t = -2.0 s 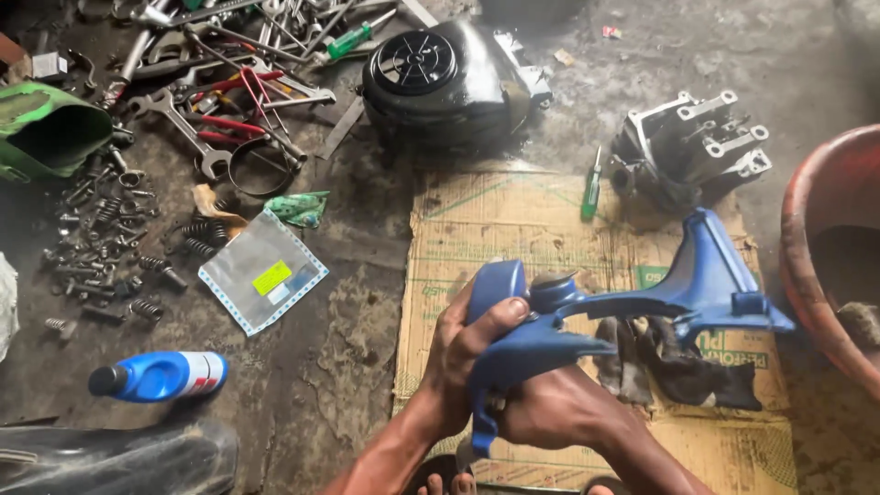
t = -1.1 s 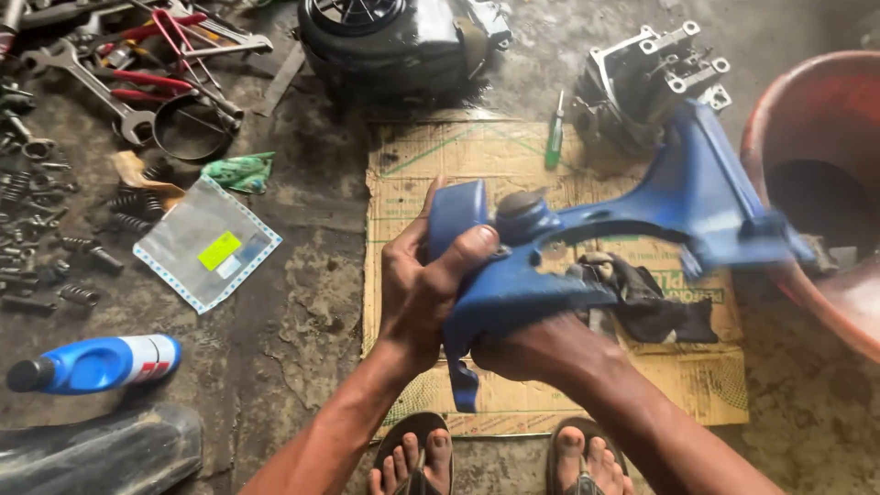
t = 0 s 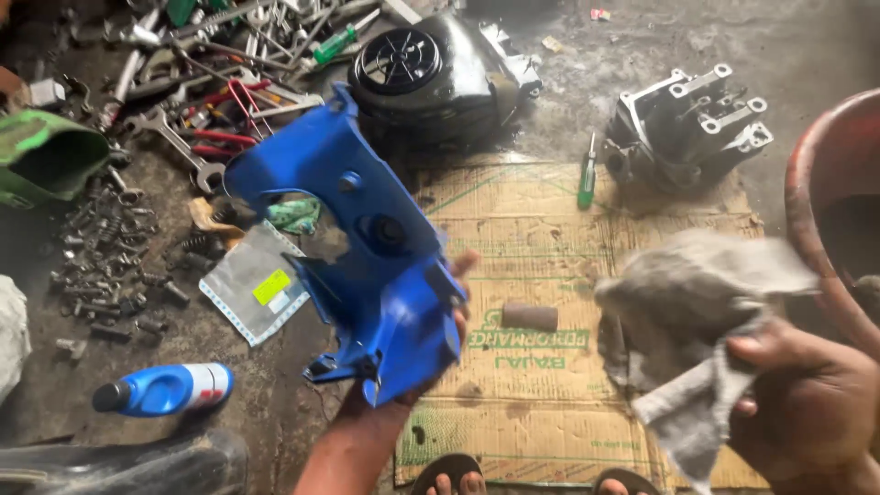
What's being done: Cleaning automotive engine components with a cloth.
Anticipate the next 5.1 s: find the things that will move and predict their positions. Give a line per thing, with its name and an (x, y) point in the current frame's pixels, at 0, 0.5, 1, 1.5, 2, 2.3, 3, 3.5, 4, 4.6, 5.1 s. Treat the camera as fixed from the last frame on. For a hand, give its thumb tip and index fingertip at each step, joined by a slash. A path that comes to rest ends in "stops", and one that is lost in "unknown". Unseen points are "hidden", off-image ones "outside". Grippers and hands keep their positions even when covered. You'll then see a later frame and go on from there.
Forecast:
blue plastic engine shroud: (364, 247) (518, 277) (575, 299) (554, 262) (561, 230) (401, 192) (323, 301) (315, 301) stops
light gray cloth: (694, 330) (535, 340) (534, 344) (528, 315) (568, 296) (576, 274) (800, 274) (800, 276) hidden hidden (792, 439)
dark oily rag: (682, 352) (682, 352) (682, 352) (682, 352) (682, 352) (682, 352) (682, 352) (682, 352) (682, 352) (682, 352) (804, 357)
black fan cover with round grille: (426, 85) (426, 85) (426, 85) (426, 85) (426, 85) (426, 85) (426, 85) (426, 85) (426, 85) (452, 35) (484, 38)
left hand: (394, 275)/(469, 257) (493, 300)/(494, 321) (475, 285)/(509, 296) (434, 251)/(494, 269) (492, 266)/(501, 292) (362, 245)/(387, 257) (319, 364)/(309, 323) (340, 360)/(330, 303) (431, 129)/(432, 149) (415, 119)/(422, 105) (401, 128)/(408, 109)
right hand: (757, 340)/(751, 250) (562, 421)/(555, 387) (572, 419)/(562, 377) (540, 361)/(539, 357) (540, 341)/(575, 337) (635, 281)/(612, 269) outside/(818, 214) outside/(803, 231) unknown

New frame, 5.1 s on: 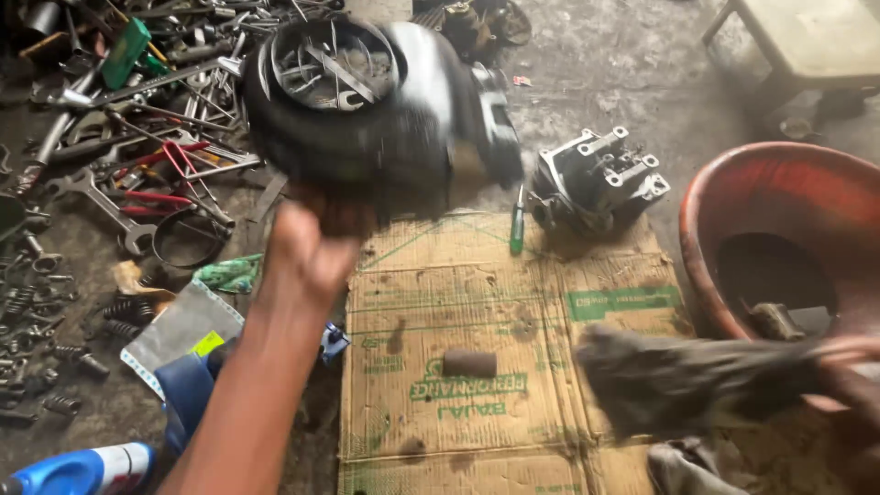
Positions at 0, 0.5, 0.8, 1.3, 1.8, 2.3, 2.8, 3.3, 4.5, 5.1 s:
dark oily rag: (694, 382) (794, 458) (464, 405) (509, 393) (495, 361) (465, 370) (488, 293) (485, 292) (483, 321) (562, 289)
black fan cover with round grille: (378, 117) (474, 340) stops
left hand: (318, 182)/(324, 163) (408, 413)/(419, 399) (443, 434)/(425, 401) (470, 375)/(467, 370) (462, 424)/(475, 381) (458, 385)/(438, 340) (430, 378)/(443, 341) (434, 373)/(448, 344) stops
right hand: (762, 401)/(751, 390) (736, 354)/(692, 297) (477, 435)/(472, 378) (544, 375)/(549, 362) (537, 437)/(487, 382) (499, 410)/(476, 362) (482, 281)/(489, 263) (501, 260)/(514, 242) (506, 318)/(516, 269) (580, 255)/(581, 242)

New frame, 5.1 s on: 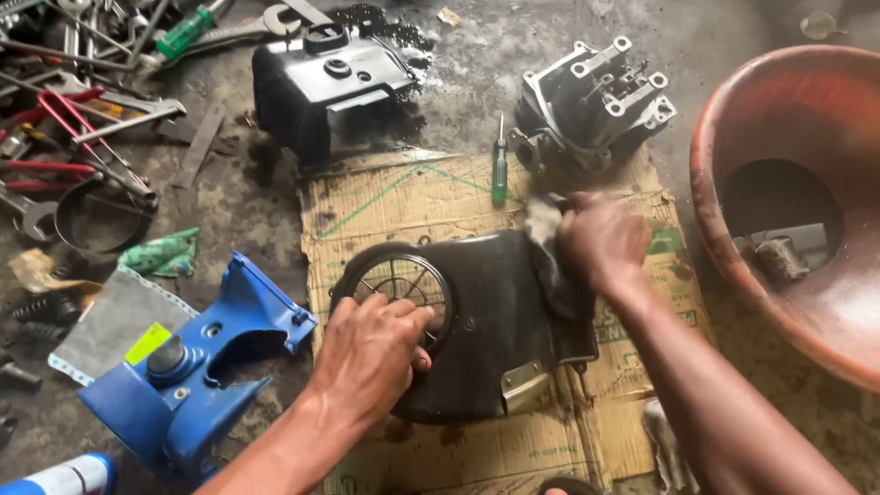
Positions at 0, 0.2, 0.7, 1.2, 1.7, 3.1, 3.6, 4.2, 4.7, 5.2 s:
dark oily rag: (553, 254) (537, 274) (544, 281) (562, 278) (559, 295) (538, 289) (543, 281) (559, 302) (468, 347) (453, 396)
left hand: (421, 358)/(428, 324) (418, 353)/(421, 328) (423, 353)/(416, 327) (423, 347)/(424, 317) (422, 348)/(428, 319) (417, 350)/(426, 312) (417, 347)/(416, 327) (415, 352)/(414, 329) (412, 342)/(418, 328) (411, 346)/(413, 328)
right hand: (567, 210)/(568, 196) (540, 276)/(548, 260) (553, 268)/(578, 249) (583, 272)/(591, 271) (592, 264)/(583, 255) (540, 303)/(555, 283) (546, 290)/(561, 255) (587, 280)/(604, 288) (507, 362)/(511, 345) (405, 444)/(378, 422)

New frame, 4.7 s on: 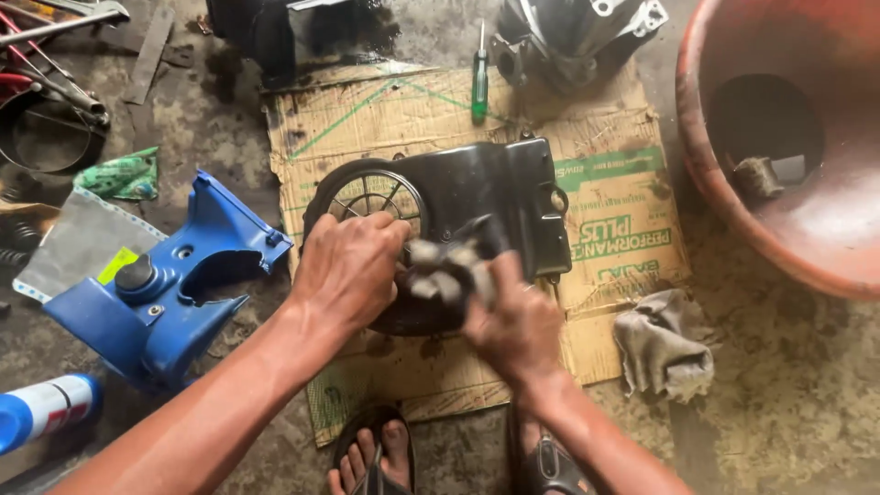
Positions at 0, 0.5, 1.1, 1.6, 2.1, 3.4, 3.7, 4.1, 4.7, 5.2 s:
dark oily rag: (447, 271) (430, 315) (395, 319) (448, 326) (413, 304) (439, 189) (394, 167) (384, 167) (332, 241) (349, 280)
left hand: (389, 264)/(395, 249) (388, 268)/(390, 249) (399, 284)/(394, 254) (400, 282)/(385, 261) (410, 271)/(384, 261) (476, 388)/(428, 318) (476, 387)/(440, 317) (469, 378)/(438, 314) (481, 345)/(458, 309) (461, 353)/(439, 306)
right hand: (485, 286)/(489, 268) (382, 360)/(354, 339) (385, 374)/(352, 349) (488, 371)/(466, 364) (381, 352)/(360, 329) (436, 232)/(450, 183) (390, 187)/(388, 129) (296, 193)/(319, 186) (299, 300)/(267, 241) (364, 374)/(324, 332)

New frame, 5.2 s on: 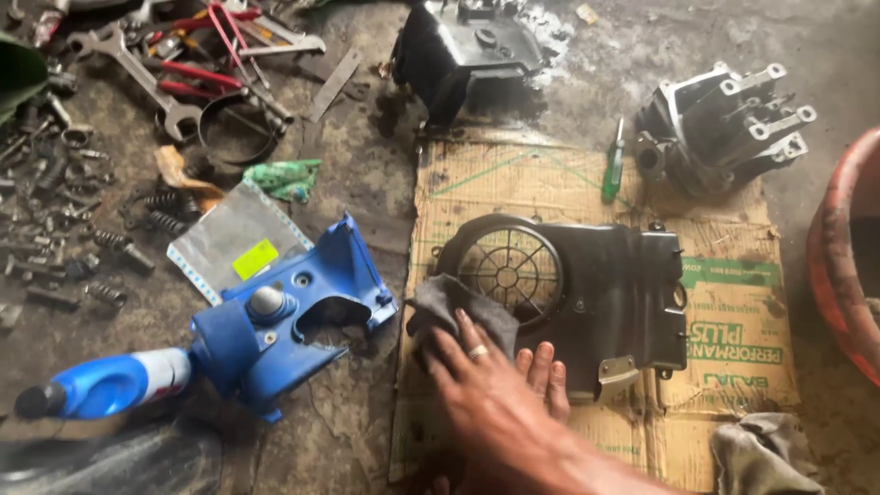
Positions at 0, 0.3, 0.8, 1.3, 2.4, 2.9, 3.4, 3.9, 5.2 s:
dark oily rag: (461, 309) (450, 265) (516, 278) (522, 212) hidden hidden (617, 225) (637, 299) (613, 263)
left hand: (565, 412)/(552, 359) (569, 415)/(554, 360) (559, 451)/(544, 369) (560, 452)/(546, 360) (564, 311)/(501, 211) (555, 306)/(495, 213) (557, 305)/(492, 217) (557, 299)/(491, 214) (519, 273)/(493, 216)
right hand: (456, 406)/(426, 354) (423, 317)/(399, 264) (517, 263)/(508, 299) (489, 242)/(464, 225) (520, 219)/(503, 193) (556, 216)/(563, 220) (582, 214)/(584, 217) (645, 305)/(631, 277) (535, 262)/(554, 197)

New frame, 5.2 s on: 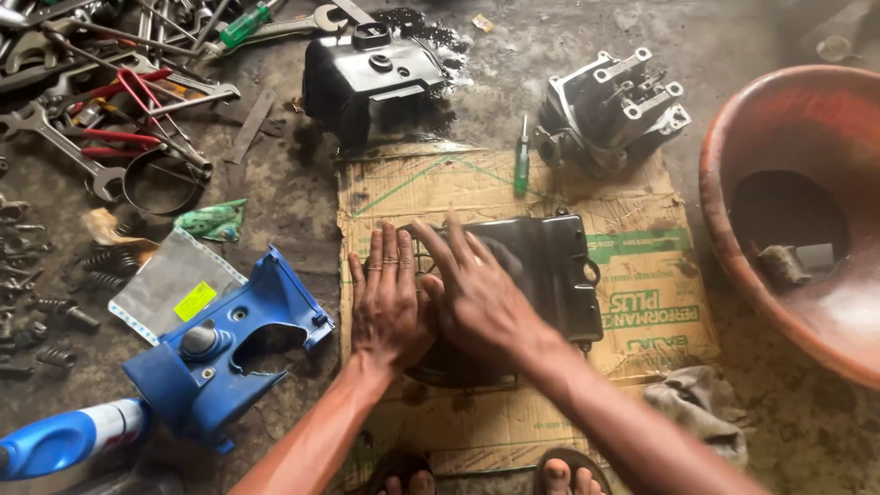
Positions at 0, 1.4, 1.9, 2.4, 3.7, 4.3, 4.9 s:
dark oily rag: (498, 261) (650, 315) (652, 323) (776, 254) (459, 380) (557, 311) (447, 331)
black fan cover with round grille: (488, 296) (472, 311) (479, 303) (503, 299) (432, 256) (392, 260) (408, 256)
left hand: (429, 285)/(398, 235) (470, 325)/(438, 303) (471, 295)/(456, 263) (450, 258)/(448, 281) (383, 282)/(413, 286) (277, 263)/(378, 293) (314, 274)/(371, 296)
right hand: (430, 273)/(429, 211) (693, 281)/(708, 263) (700, 292)/(702, 276) (809, 227)/(858, 185) (450, 488)/(423, 463) (600, 313)/(582, 251) (450, 376)/(427, 345)

